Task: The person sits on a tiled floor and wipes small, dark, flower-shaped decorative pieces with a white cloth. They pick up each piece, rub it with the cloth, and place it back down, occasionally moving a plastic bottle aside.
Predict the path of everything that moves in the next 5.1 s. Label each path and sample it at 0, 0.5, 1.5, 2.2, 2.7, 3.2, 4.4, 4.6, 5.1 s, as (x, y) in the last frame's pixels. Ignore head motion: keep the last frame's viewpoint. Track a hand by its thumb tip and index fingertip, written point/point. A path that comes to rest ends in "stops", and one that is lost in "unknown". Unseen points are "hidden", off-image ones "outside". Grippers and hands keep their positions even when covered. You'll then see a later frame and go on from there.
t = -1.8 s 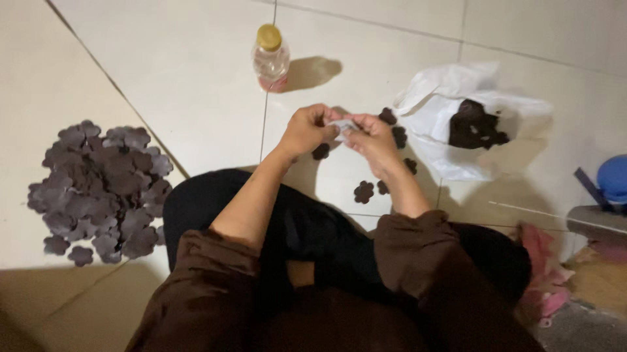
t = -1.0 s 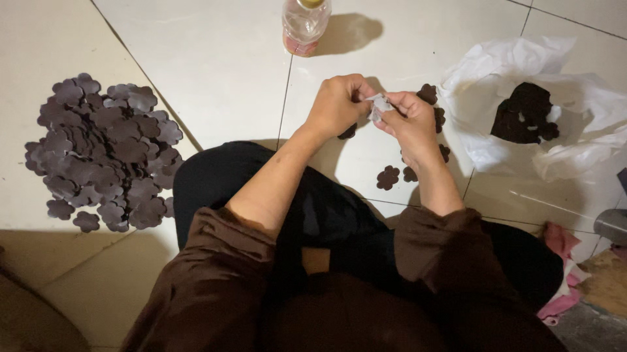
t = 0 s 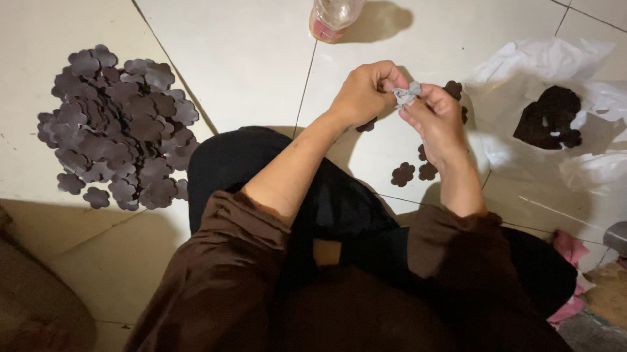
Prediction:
small white cloth: (407, 94) (414, 89) (410, 92) (415, 90) (444, 80) (443, 83) (405, 112) (408, 102) (407, 105)
dark brown flower-shaped piece: (365, 123) (365, 123) (365, 123) (365, 123) (371, 121) (380, 120) (390, 102) stops
left hand: (396, 97)/(400, 89) (408, 95)/(408, 101) (403, 101)/(394, 110) (405, 92)/(409, 96) (371, 114)/(379, 108) (380, 117)/(383, 112) (377, 124)/(385, 107) (376, 127)/(383, 111) (383, 129)/(380, 133)
right hand: (409, 97)/(408, 90) (418, 92)/(427, 85) (415, 97)/(423, 94) (407, 99)/(428, 73) (436, 87)/(440, 71) (440, 91)/(443, 73) (399, 108)/(405, 108) (403, 102)/(406, 99) (399, 104)/(406, 102)

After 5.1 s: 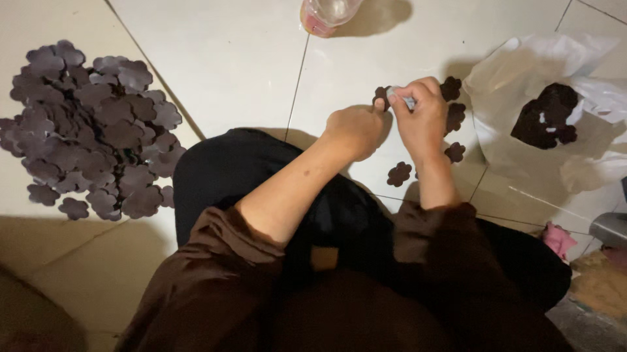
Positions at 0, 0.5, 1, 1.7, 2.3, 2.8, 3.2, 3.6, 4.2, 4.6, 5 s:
left hand: (377, 122)/(373, 125) (373, 142)/(378, 98) (377, 147)/(381, 100) (377, 103)/(385, 88) (375, 103)/(380, 90) (375, 105)/(381, 89) (377, 102)/(380, 90) (374, 105)/(379, 91) (376, 95)/(377, 92) stops
right hand: (393, 95)/(400, 93) (394, 91)/(402, 91) (392, 95)/(397, 95) (395, 97)/(397, 93) (394, 104)/(395, 100) (392, 98)/(394, 93) (395, 93)/(401, 86) (391, 103)/(396, 98) (394, 99)/(398, 95) (388, 94)/(392, 90) (390, 107)/(394, 105)

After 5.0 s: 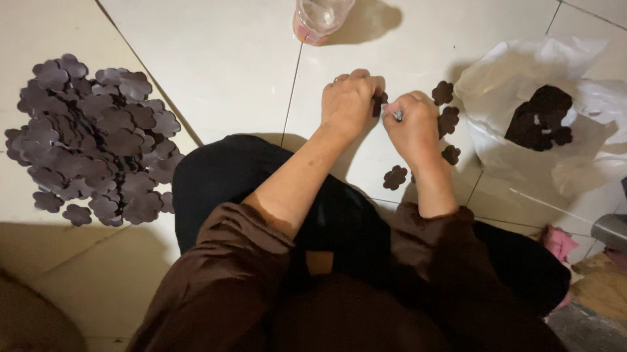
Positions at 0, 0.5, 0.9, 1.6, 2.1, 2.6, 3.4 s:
small white cloth: (392, 110) (391, 104) (401, 112) (408, 122) (433, 125) (380, 119) (387, 125)
left hand: (375, 100)/(376, 97) (375, 100)/(377, 96) (377, 99)/(376, 98) (372, 95)/(377, 85) (370, 95)/(371, 81) (372, 122)/(357, 45) (368, 108)/(360, 41)
right hand: (388, 112)/(392, 110) (385, 108)/(391, 101) (398, 113)/(397, 108) (399, 123)/(400, 123) (431, 125)/(437, 120) (378, 124)/(379, 118) (382, 126)/(387, 122)

